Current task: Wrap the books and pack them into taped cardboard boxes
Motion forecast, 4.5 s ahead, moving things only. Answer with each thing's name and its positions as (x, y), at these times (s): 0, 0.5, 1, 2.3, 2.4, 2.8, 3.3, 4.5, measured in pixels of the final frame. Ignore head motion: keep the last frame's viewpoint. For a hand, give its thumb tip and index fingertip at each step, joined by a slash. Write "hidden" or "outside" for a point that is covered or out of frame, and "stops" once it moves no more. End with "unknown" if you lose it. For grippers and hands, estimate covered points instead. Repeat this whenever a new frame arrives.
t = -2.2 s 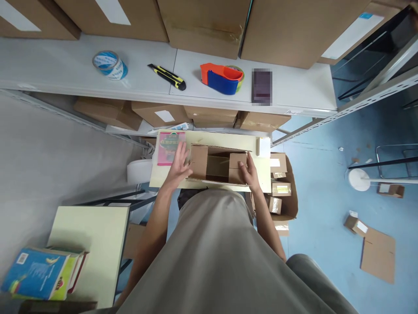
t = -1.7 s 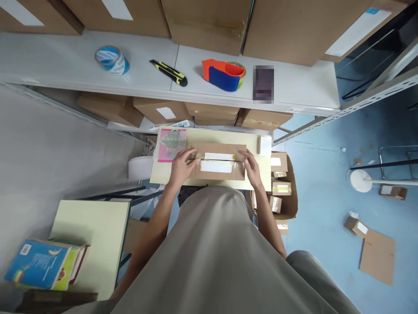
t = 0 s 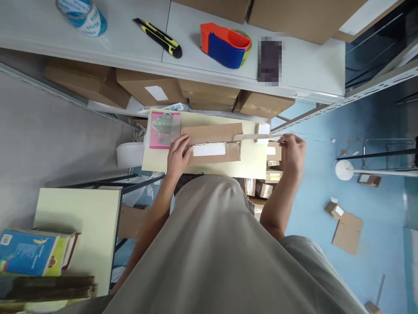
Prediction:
orange and blue tape dispenser: (226, 45) (226, 45) (226, 45) (226, 45) (226, 45) (224, 41) (216, 103) (216, 150)
strip of old tape with white label: (256, 137) (347, 117) outside stops
left hand: (194, 148)/(193, 138) (197, 149)/(197, 138) (194, 149)/(196, 140) (189, 124)/(189, 119) (191, 103)/(194, 96) (200, 78)/(214, 56) (198, 135)/(195, 131) (194, 172)/(190, 154)
right hand: (287, 134)/(284, 140) (317, 106)/(302, 87) (152, 133)/(145, 127) (237, 119)/(246, 107) (235, 92)/(245, 74) (223, 55)/(228, 45) (208, 114)/(211, 104) (219, 160)/(216, 150)

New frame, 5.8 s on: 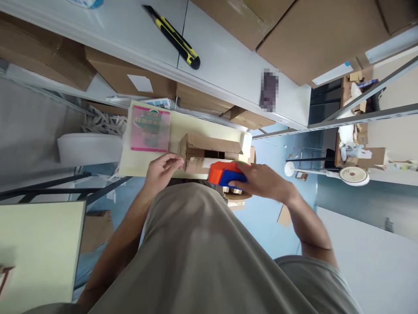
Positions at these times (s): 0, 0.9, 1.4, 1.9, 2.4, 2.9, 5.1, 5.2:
small brown cardboard box: (209, 154) (209, 154) (209, 154) (210, 156) (211, 159) (224, 157) (231, 163) (226, 162)
orange and blue tape dispenser: (229, 175) (201, 156) (199, 157) (205, 159) (219, 158) (256, 161) (253, 159) (247, 160)
left hand: (184, 161)/(182, 162) (178, 152)/(178, 154) (186, 153)/(180, 145) unknown
right hand: (228, 183)/(235, 176) (194, 157)/(215, 159) (191, 160)/(210, 161) (195, 161)/(214, 162) (211, 162)/(230, 164) (250, 165)/(263, 169) (257, 159)/(254, 166) (252, 159)/(248, 167)

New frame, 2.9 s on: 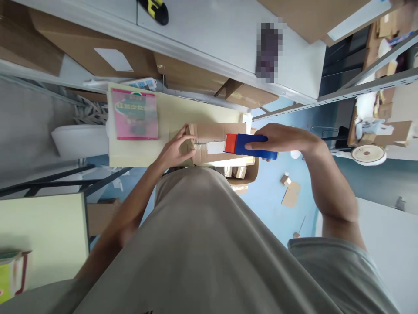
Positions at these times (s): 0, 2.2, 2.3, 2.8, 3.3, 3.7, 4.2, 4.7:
small brown cardboard box: (216, 143) (224, 149) (218, 148) (205, 147) (212, 149) (212, 149) (208, 146) (208, 147)
orange and blue tape dispenser: (250, 146) (253, 144) (246, 145) (236, 145) (239, 92) (221, 18) (227, 24) (227, 24)
right hand: (241, 150)/(259, 154) (256, 143)/(253, 151) (250, 143)/(247, 153) (241, 144)/(238, 152) (242, 107)/(242, 102) (229, 37)/(228, 8) (224, 144)/(231, 138) (227, 147)/(223, 146)

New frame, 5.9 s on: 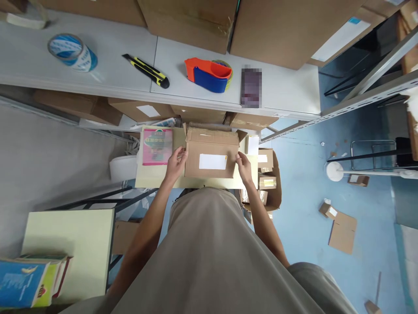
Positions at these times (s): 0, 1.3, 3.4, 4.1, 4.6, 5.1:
small brown cardboard box: (211, 154) (205, 158) (225, 159) (213, 157) stops
pink book in clear wrap: (157, 147) (157, 147) (160, 148) (231, 139) (201, 161) (204, 159)
left hand: (188, 153)/(185, 147) (196, 180)/(197, 176) (150, 182)/(149, 166) (200, 173)/(202, 162) (194, 181)/(199, 176) (196, 181)/(198, 180)
right hand: (237, 155)/(236, 152) (219, 143)/(217, 134) (196, 175)/(200, 143) (249, 158)/(248, 148) (214, 162)/(207, 156) (213, 157)/(208, 150)

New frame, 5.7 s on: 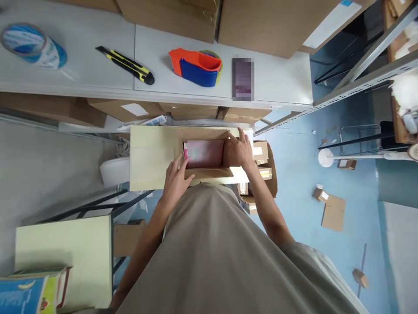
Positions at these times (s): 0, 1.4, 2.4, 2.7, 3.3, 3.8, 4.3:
orange and blue tape dispenser: (195, 67) (195, 67) (200, 155) (197, 160) (189, 163) (189, 173) (197, 166)
left hand: (194, 174)/(191, 157) (181, 119)/(189, 117) (192, 169)/(190, 166) (185, 168)/(182, 158) (162, 170)/(164, 161) (161, 163)/(167, 165) (161, 156)/(165, 158)
right hand: (231, 144)/(228, 132) (213, 107)/(210, 93) (191, 167)/(198, 160) (191, 171)/(198, 162) (187, 177)/(195, 164) (185, 182)/(193, 168) (183, 169)/(205, 171)

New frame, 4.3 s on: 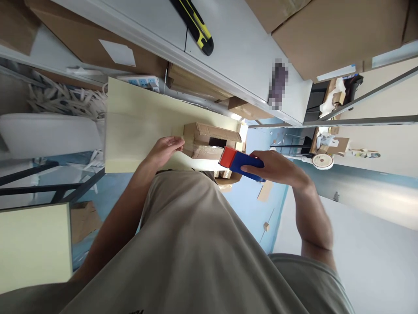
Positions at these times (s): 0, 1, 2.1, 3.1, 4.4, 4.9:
small brown cardboard box: (210, 142) (210, 142) (214, 144) (210, 145) (223, 151) (223, 151)
orange and blue tape dispenser: (242, 163) (213, 146) (243, 149) (241, 152) (247, 106) (237, 59)
left hand: (186, 142)/(183, 144) (191, 142)/(185, 135) (201, 151)/(201, 139) (206, 150)/(198, 137) (263, 134)/(273, 117) (244, 122)/(248, 98)
right hand: (239, 167)/(250, 170) (209, 149)/(222, 149) (247, 157)/(258, 157) (249, 156)/(248, 154) (269, 131)/(269, 121) (262, 92)/(267, 65)

